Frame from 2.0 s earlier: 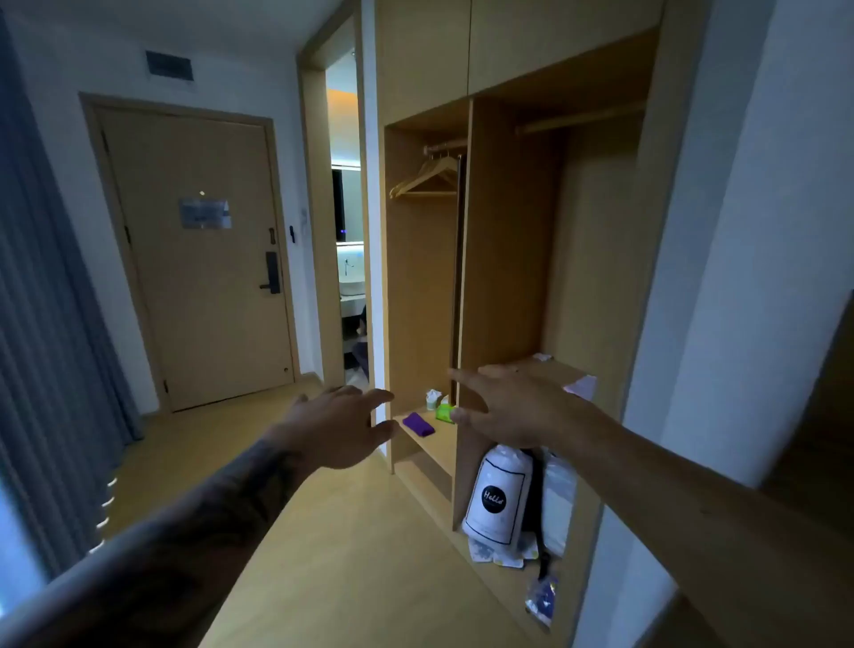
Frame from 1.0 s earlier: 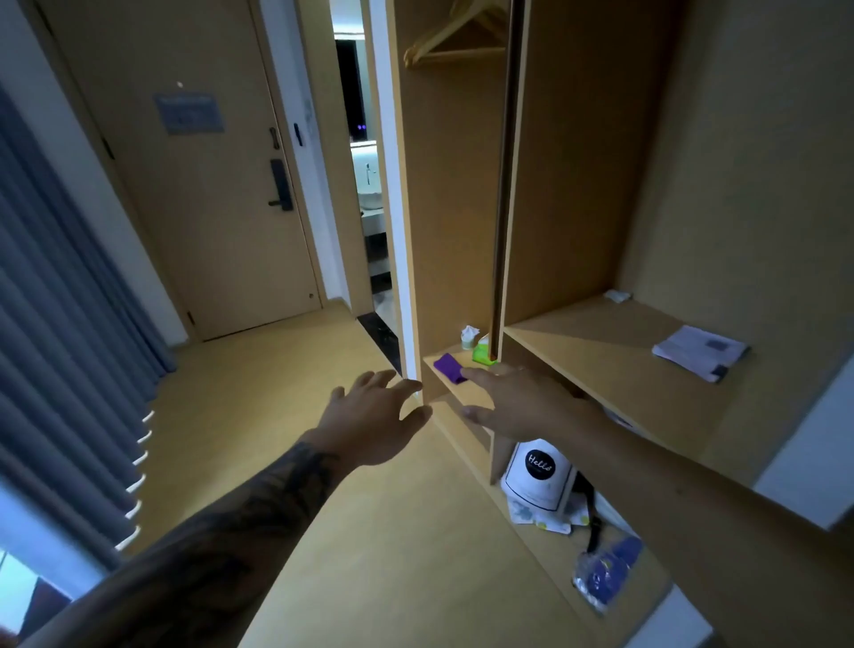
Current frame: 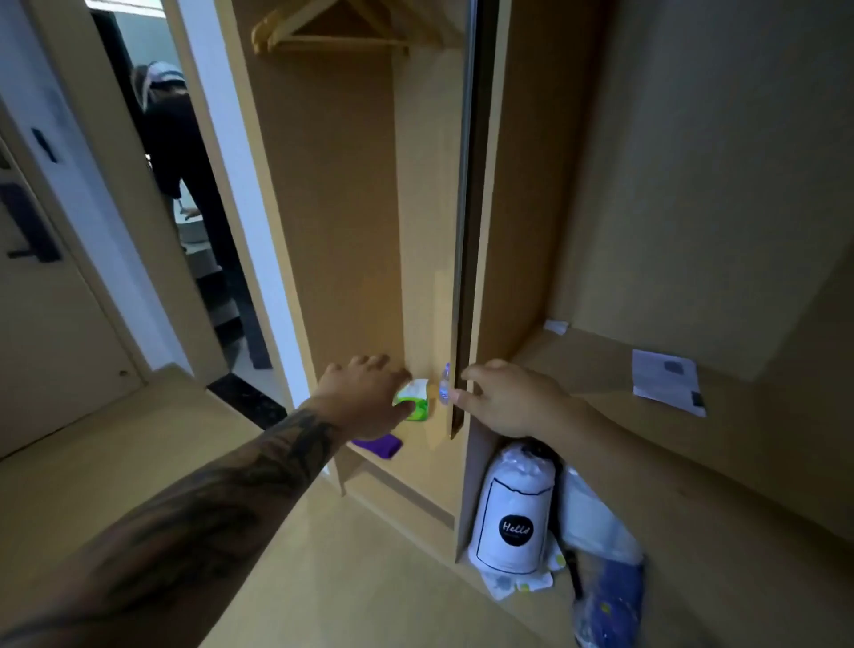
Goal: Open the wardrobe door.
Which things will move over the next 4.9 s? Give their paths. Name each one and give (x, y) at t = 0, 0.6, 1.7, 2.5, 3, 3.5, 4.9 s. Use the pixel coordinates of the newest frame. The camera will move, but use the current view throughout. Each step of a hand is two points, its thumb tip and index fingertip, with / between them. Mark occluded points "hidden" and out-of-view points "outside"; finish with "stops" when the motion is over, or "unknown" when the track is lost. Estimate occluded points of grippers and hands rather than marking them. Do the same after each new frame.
full-length mirror door: (467, 207) (467, 207) (474, 202) (454, 214) (463, 208) (488, 213) (499, 213)
left hand: (415, 400)/(410, 372) (386, 339)/(384, 319) (433, 256)/(439, 251) (431, 271)/(441, 268) (436, 267)/(423, 271) (422, 250)/(425, 248) (397, 231)/(388, 230)
right hand: (450, 391)/(465, 381) (413, 304)/(438, 312) (453, 242)/(463, 251) (437, 265)/(444, 275) (462, 285)/(472, 297) (523, 281)/(531, 293) (562, 284)/(555, 275)

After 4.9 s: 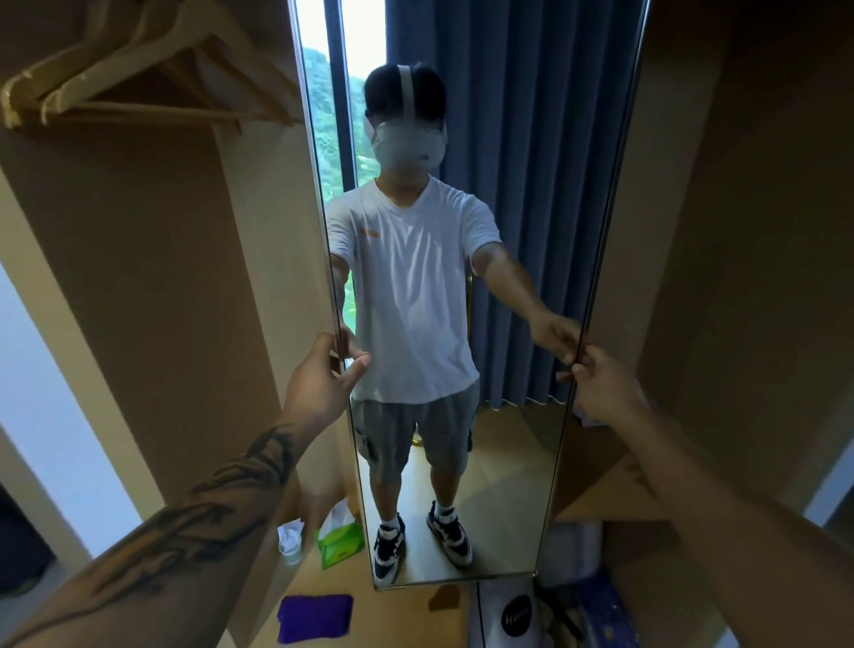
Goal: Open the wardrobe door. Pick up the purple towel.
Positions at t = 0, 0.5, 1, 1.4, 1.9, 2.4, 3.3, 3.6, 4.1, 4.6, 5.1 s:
full-length mirror door: (464, 301) (462, 292) (466, 290) (478, 322) stops
purple towel: (315, 617) (315, 617) (315, 617) (315, 617) (315, 617) (315, 617) (315, 617) (314, 613) (305, 615) (269, 575) (258, 567)
left hand: (366, 354)/(352, 356) (364, 363)/(351, 364) (371, 422)/(356, 402) (372, 518)/(350, 477) (320, 591)/(312, 562) (277, 642)/(264, 631) (285, 628)/(284, 617) (289, 625)/(282, 625) (271, 610)/(270, 612) (239, 539)/(236, 540) (241, 495)/(243, 496)
right hand: (572, 362)/(562, 355) (575, 363)/(569, 350) (542, 418)/(564, 412) (470, 506)/(493, 485) (348, 589)/(364, 562) (317, 618)/(321, 604) (325, 627)/(333, 618) (334, 624)/(343, 620) (340, 607)/(343, 608) (306, 566)/(303, 565) (279, 550)/(281, 544)

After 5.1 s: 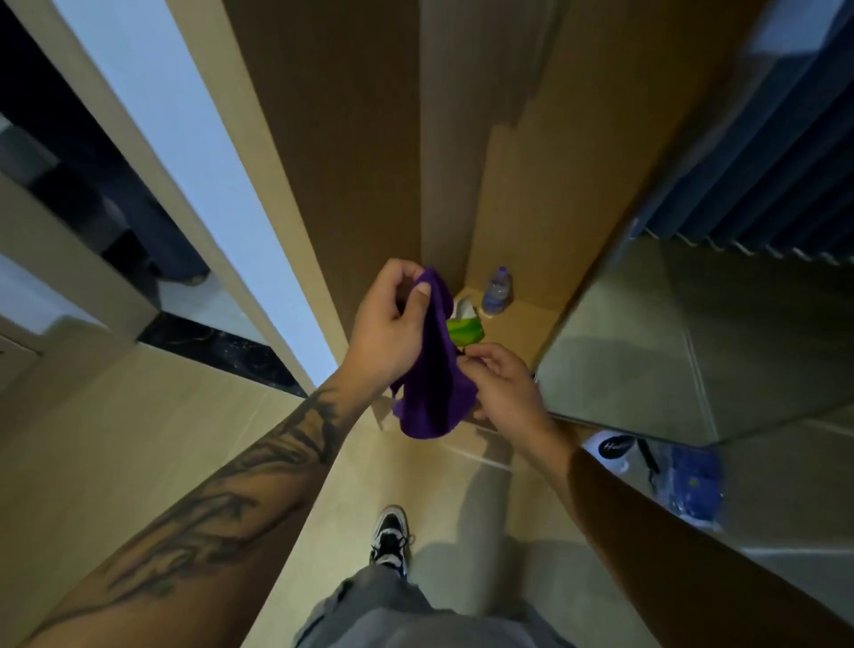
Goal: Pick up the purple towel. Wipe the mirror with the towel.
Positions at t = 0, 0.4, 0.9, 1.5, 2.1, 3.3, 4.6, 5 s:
purple towel: (434, 367) (559, 440) outside hidden hidden hidden hidden hidden
left hand: (425, 282)/(430, 286) (528, 331)/(537, 341) outside unknown
right hand: (457, 355)/(459, 349) (584, 387)/(578, 382) outside unknown

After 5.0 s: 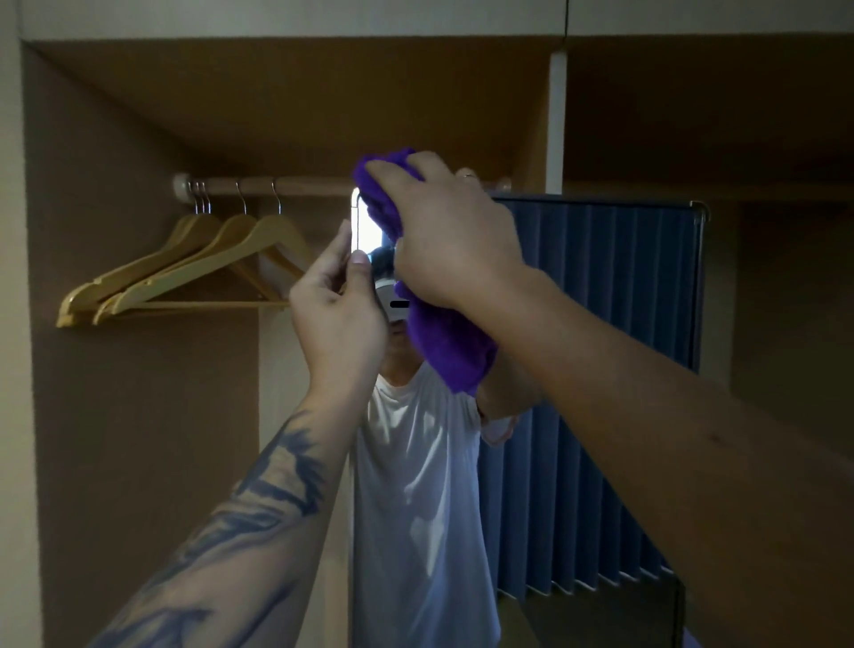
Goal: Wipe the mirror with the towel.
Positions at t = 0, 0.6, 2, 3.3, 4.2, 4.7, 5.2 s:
purple towel: (430, 287) (434, 293) (337, 251) (352, 304) (355, 377) (359, 397) (355, 436)
left hand: (357, 258)/(343, 221) (360, 265)/(346, 231) (322, 174)/(331, 142) (347, 213)/(346, 201) (352, 291)/(348, 273) (357, 318)/(341, 286) (357, 356)/(350, 331)
right hand: (397, 236)/(376, 146) (403, 247)/(381, 152) (401, 216)/(422, 158) (392, 256)/(423, 178) (396, 258)/(424, 177) (396, 262)/(424, 181) (401, 260)/(424, 184)

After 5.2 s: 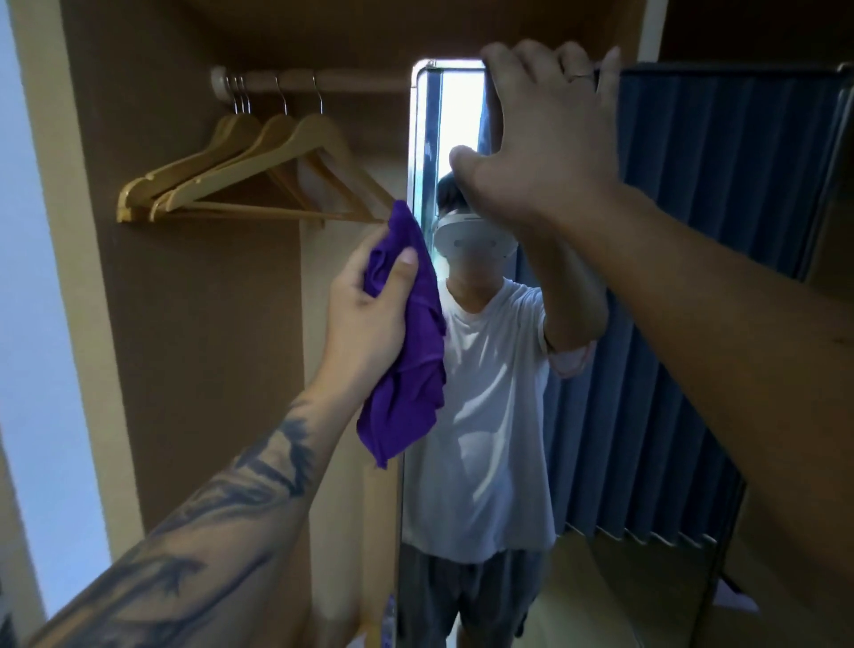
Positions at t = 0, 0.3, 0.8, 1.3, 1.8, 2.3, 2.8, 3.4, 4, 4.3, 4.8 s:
purple towel: (407, 334) (413, 277) (418, 251) (417, 244) (414, 242) (420, 249) (418, 263) (414, 314) (416, 415) (414, 376) (420, 400)
left hand: (411, 253)/(403, 228) (413, 192)/(399, 167) (413, 156)/(395, 132) (414, 150)/(399, 123) (413, 143)/(399, 119) (416, 152)/(401, 127) (414, 166)/(398, 144) (412, 226)/(401, 203) (407, 337)/(406, 311) (402, 293)/(403, 271) (404, 320)/(406, 299)
right hand: (461, 147)/(491, 54) (464, 148)/(496, 54) (460, 144)/(493, 49) (458, 147)/(493, 56) (459, 146)/(496, 48) (458, 146)/(495, 48) (459, 141)/(494, 46) (452, 242)/(472, 154) (451, 335)/(474, 266) (451, 342)/(476, 273) (450, 345)/(475, 273)

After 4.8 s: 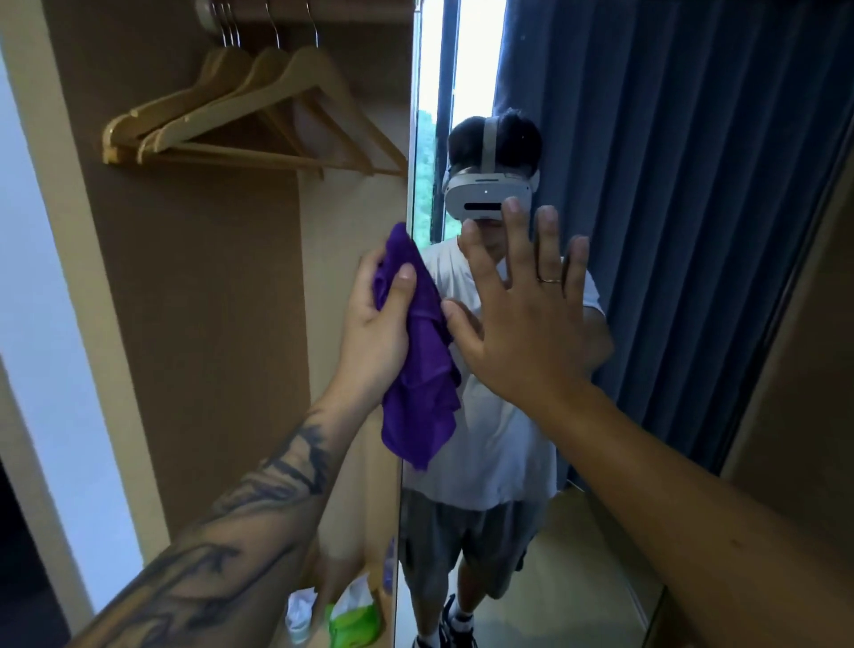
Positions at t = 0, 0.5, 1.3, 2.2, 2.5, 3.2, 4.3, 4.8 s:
purple towel: (420, 350) (424, 369) (418, 350) (420, 402) (422, 444) (420, 435) (420, 478) (421, 466)
left hand: (405, 268)/(407, 246) (406, 284)/(409, 265) (406, 255)/(409, 243) (406, 312)/(412, 297) (403, 355)/(406, 336) (403, 353)/(405, 337) (399, 405)/(406, 392) (400, 388)/(407, 380)
right hand: (452, 295)/(480, 220) (454, 300)/(480, 225) (456, 306)/(479, 232) (467, 335)/(480, 267) (466, 352)/(482, 283) (467, 394)/(485, 324) (459, 437)/(484, 373) (454, 442)/(483, 376)

